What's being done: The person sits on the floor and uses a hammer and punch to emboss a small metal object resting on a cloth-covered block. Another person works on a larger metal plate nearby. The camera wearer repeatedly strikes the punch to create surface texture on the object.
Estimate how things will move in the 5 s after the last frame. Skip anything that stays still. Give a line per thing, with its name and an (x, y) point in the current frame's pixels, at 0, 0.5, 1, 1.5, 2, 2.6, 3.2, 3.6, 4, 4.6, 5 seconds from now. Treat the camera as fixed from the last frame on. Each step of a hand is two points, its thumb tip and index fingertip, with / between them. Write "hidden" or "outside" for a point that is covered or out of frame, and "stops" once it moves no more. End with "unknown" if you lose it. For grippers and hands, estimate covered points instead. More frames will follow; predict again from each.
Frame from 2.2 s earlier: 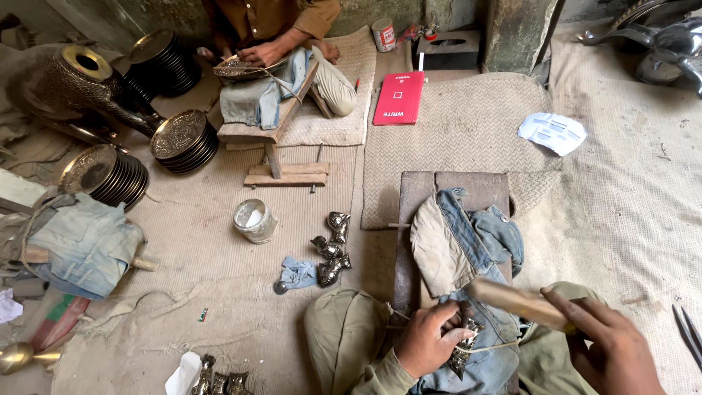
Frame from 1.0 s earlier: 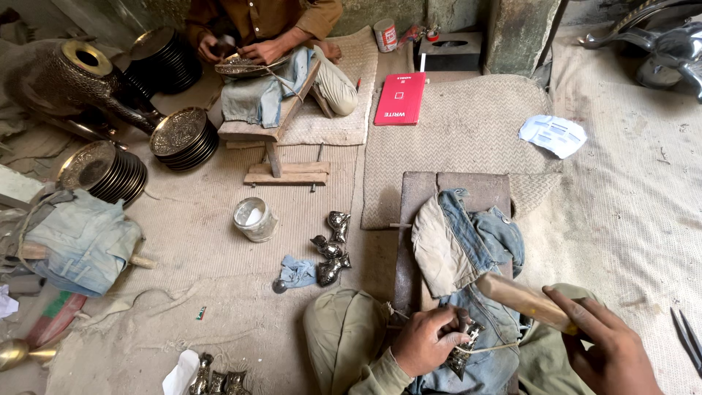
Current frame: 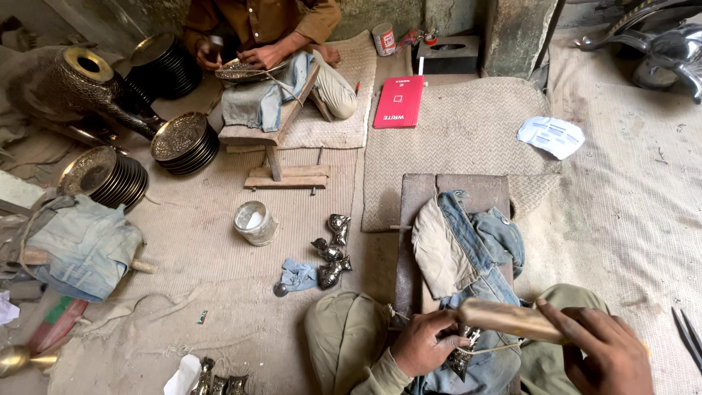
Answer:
wooden striking stick with yellow end: (543, 328) (520, 317) (531, 340) (547, 298) (562, 320) (558, 318) (545, 305) (552, 300) (558, 320) (561, 335) (546, 344)
dark metal punch: (457, 324) (441, 309) (471, 307) (473, 308) (472, 307) (475, 307) (479, 308) (480, 308) (485, 310) (493, 313) (480, 316)
left hand: (469, 340)/(464, 325) (454, 321)/(449, 305) (481, 328)/(474, 304) (480, 328)/(472, 303) (483, 327)/(474, 305) (483, 328)/(475, 302) (485, 329)/(481, 300) (483, 330)/(481, 300) (486, 329)/(486, 303) (490, 335)/(494, 312) (482, 334)/(480, 310)
right hand: (568, 344)/(542, 300) (556, 351)/(548, 307) (551, 371)/(531, 318) (582, 345)/(568, 293) (576, 338)/(558, 289) (571, 339)/(554, 291) (571, 341)/(560, 292) (577, 344)/(566, 295) (579, 343)/(575, 298) (576, 356)/(578, 316) (554, 360)/(552, 325)

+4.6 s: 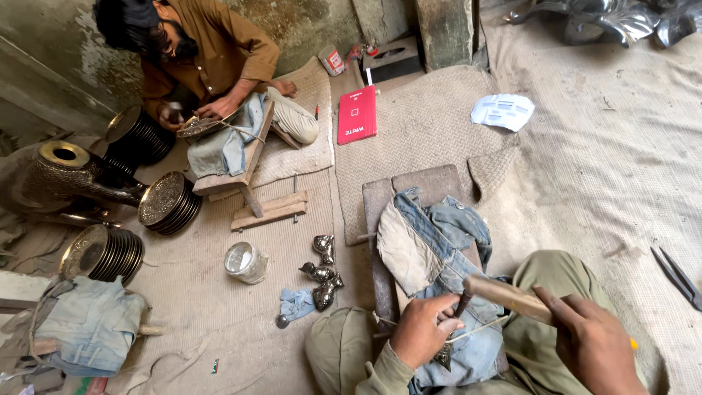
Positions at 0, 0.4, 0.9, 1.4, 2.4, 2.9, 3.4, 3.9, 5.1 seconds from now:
wooden striking stick with yellow end: (537, 309) (530, 321) (535, 303) (528, 304) (537, 307) (534, 304) (549, 298) (522, 309) (528, 317)
dark metal punch: (462, 304) (452, 309) (450, 308) (451, 307) (454, 308) (453, 309) (456, 310) (446, 312) (447, 314)
left hand: (463, 325)/(462, 302) (457, 326)/(451, 304) (456, 326)/(449, 304) (456, 327)/(451, 302) (458, 329)/(452, 304) (458, 328)/(454, 303) (458, 331)/(453, 306) (451, 327)/(450, 310) (453, 331)/(447, 302)
right hand: (557, 326)/(546, 287) (541, 335)/(530, 301) (545, 314)/(524, 276) (543, 321)/(527, 276) (549, 324)/(532, 284) (551, 321)/(541, 281) (552, 326)/(556, 289) (549, 335)/(537, 294) (541, 330)/(522, 291)

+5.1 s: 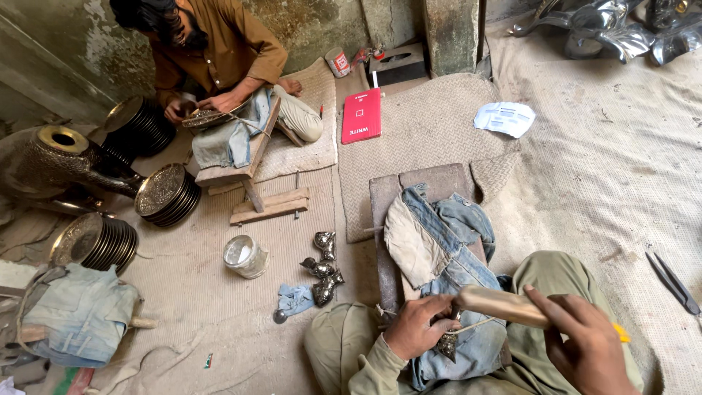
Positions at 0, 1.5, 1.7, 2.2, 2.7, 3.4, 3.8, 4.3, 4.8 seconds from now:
wooden striking stick with yellow end: (534, 313) (554, 327) (555, 332) (503, 305) (467, 284) (492, 302) (529, 312) (524, 320) (537, 313)
dark metal punch: (454, 309) (460, 314) (458, 319) (426, 325) (434, 324) (436, 311) (425, 301) (464, 292) (474, 292)
small shiny metal figurine: (448, 338) (448, 338) (448, 338) (448, 338) (434, 314) (451, 313) (456, 328) stops
left hand: (460, 326)/(454, 298) (461, 332)/(461, 309) (464, 335)/(466, 310) (436, 349)/(430, 329) (445, 340)/(433, 322) (445, 328)/(436, 304) (436, 318)/(433, 299) (457, 315)/(464, 287) (461, 315)/(476, 285)
right hand: (547, 326)/(530, 286) (563, 338)/(552, 304) (562, 343)/(552, 309) (493, 339)/(500, 312) (451, 300)/(454, 279) (479, 307)/(473, 280) (510, 332)/(529, 300) (544, 365)/(550, 316) (541, 353)/(560, 313)

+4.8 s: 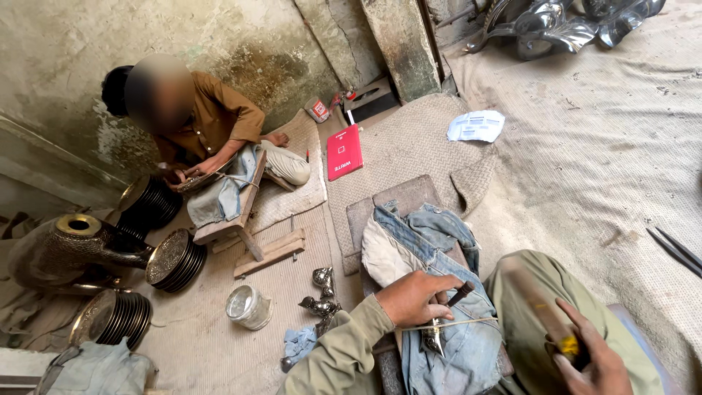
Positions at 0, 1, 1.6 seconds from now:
wooden striking stick with yellow end: (542, 309) (522, 312) (524, 313)

